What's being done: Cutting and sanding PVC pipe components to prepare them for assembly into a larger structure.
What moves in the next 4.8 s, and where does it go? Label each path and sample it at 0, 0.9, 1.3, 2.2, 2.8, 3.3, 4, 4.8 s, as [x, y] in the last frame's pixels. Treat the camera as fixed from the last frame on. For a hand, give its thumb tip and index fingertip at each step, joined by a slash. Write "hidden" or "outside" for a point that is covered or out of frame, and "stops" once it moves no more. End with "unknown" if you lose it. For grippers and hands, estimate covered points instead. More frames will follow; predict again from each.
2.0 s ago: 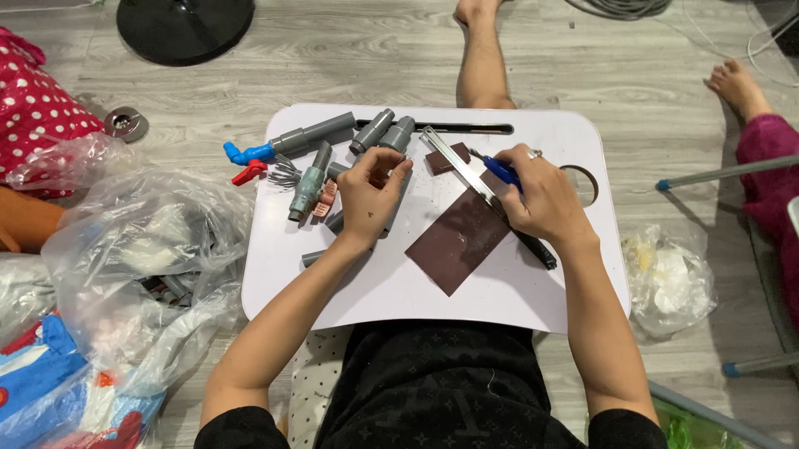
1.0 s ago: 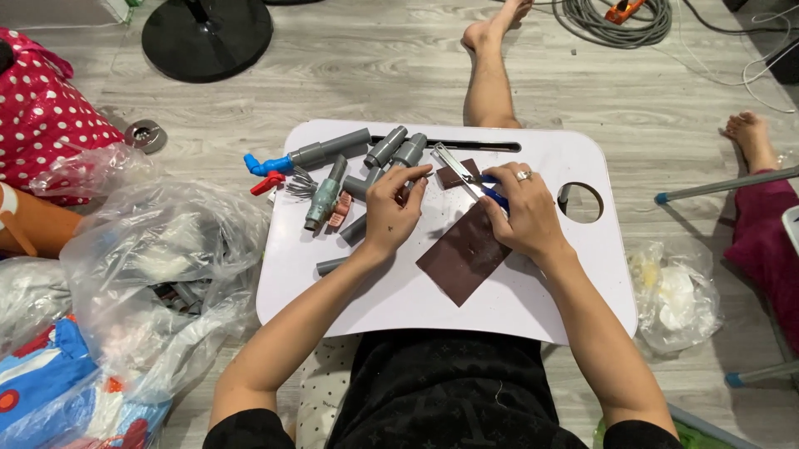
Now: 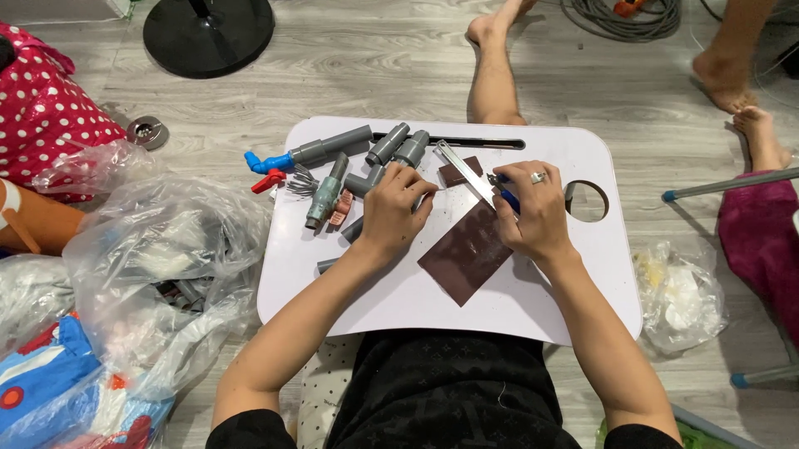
blue-handled flush cutters: [506, 195] [488, 200] [480, 202] [481, 204] [483, 201] [485, 202] [493, 206] [490, 210]
short gray PVC pipe: [406, 213] [406, 213] [406, 213] [406, 213] [405, 205] [402, 200] [428, 190] [440, 193]
left hand: [430, 191]/[433, 192] [431, 199]/[432, 200] [431, 202]/[432, 202] [426, 237]/[405, 221] [403, 241]/[403, 222] [412, 193]/[418, 185] [439, 192]/[439, 153] [443, 190]/[457, 164]
right hand: [494, 195]/[494, 170] [474, 200]/[478, 180] [470, 205]/[473, 183] [469, 207]/[475, 184] [472, 202]/[477, 181] [472, 205]/[477, 183] stops

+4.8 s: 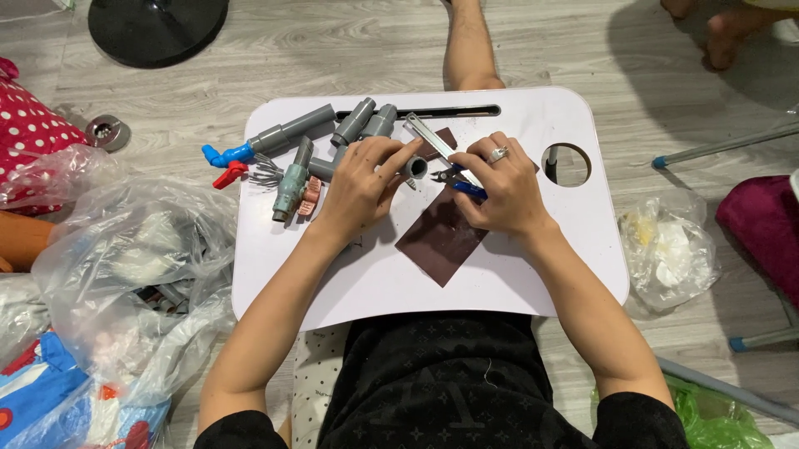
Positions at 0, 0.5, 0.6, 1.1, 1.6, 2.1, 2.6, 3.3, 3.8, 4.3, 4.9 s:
blue-handled flush cutters: [463, 186] [463, 184] [460, 183] [459, 188] [465, 181] [461, 180] [456, 178] [442, 181] [443, 186] [446, 186] [440, 194]
short gray PVC pipe: [408, 172] [410, 171] [410, 172] [415, 172] [411, 168] [409, 168] [407, 166] [409, 178] [399, 183] [387, 174] [363, 155]
left hand: [410, 169]/[422, 139] [409, 170]/[427, 139] [407, 171]/[427, 142] [409, 173]/[430, 142] [414, 177]/[424, 142] [413, 177]/[421, 143] [409, 174]/[417, 141] [426, 181]/[424, 145] [410, 184]/[406, 160] [399, 170]/[398, 155] [370, 153]/[370, 137]
right hand: [450, 183]/[452, 159] [447, 181]/[450, 156] [448, 181]/[449, 157] [445, 189]/[447, 167] [455, 184]/[454, 169] [445, 182]/[455, 168] [440, 177]/[458, 172] [442, 190]/[456, 168] [446, 196]/[461, 177] [449, 193]/[463, 175] [443, 201]/[450, 159]

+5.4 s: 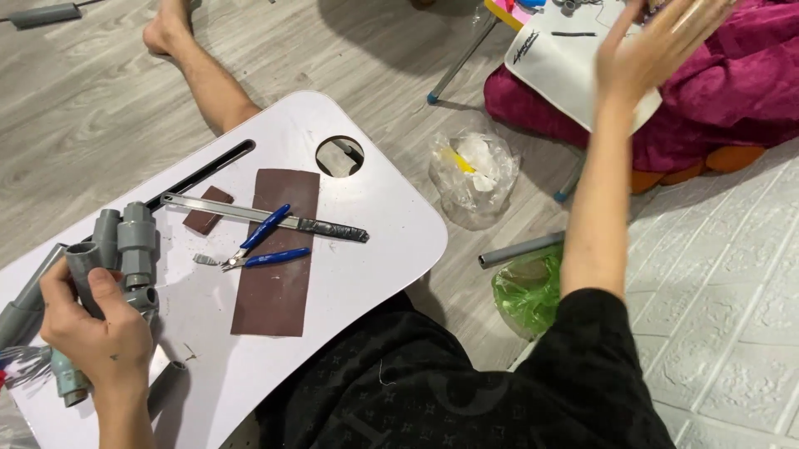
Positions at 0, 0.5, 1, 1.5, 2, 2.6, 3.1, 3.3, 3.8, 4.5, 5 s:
blue-handled flush cutters: [261, 247] [261, 247] [261, 247] [260, 265] [257, 234] [249, 252] [243, 249] [239, 248] [244, 248] [254, 242] [254, 243]
short gray PVC pipe: [89, 278] [103, 275] [102, 279] [102, 290] [113, 284] [165, 287] [162, 286] [150, 284] [153, 282] [165, 280] [170, 282]
left hand: [95, 273]/[83, 257] [109, 270]/[96, 255] [122, 267]/[99, 254] [131, 271]/[100, 262] [131, 272]/[116, 253] [185, 276]/[162, 252] [184, 272]/[151, 262] [174, 273]/[148, 265] [179, 267]/[157, 256] [188, 273]/[159, 248] [184, 277]/[165, 252]

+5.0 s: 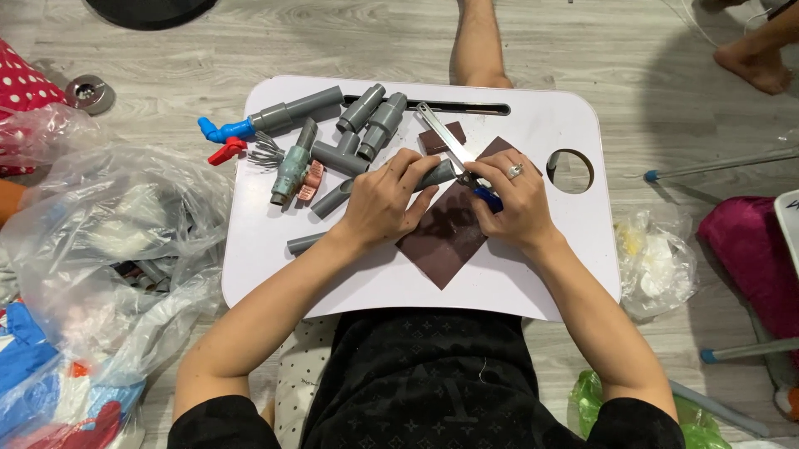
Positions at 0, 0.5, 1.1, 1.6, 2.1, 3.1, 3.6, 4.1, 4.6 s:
right hand: [471, 183]/[464, 162] [475, 184]/[469, 169] [469, 183]/[463, 163] [473, 185]/[460, 167] [476, 192]/[462, 179] [469, 195]/[461, 177] [465, 197]/[458, 177] [466, 199]/[460, 185] [472, 188]/[466, 172]

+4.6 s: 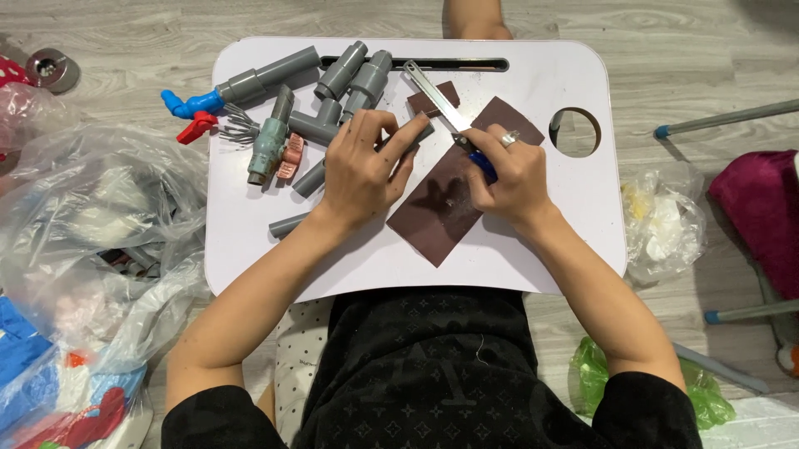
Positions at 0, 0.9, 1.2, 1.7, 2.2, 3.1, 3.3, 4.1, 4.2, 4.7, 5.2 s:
right hand: [468, 153]/[461, 136] [457, 160]/[451, 135] [457, 162]/[452, 145] [460, 155]/[455, 141] [459, 151]/[456, 144] [460, 149]/[451, 132] [455, 150]/[449, 131] stops

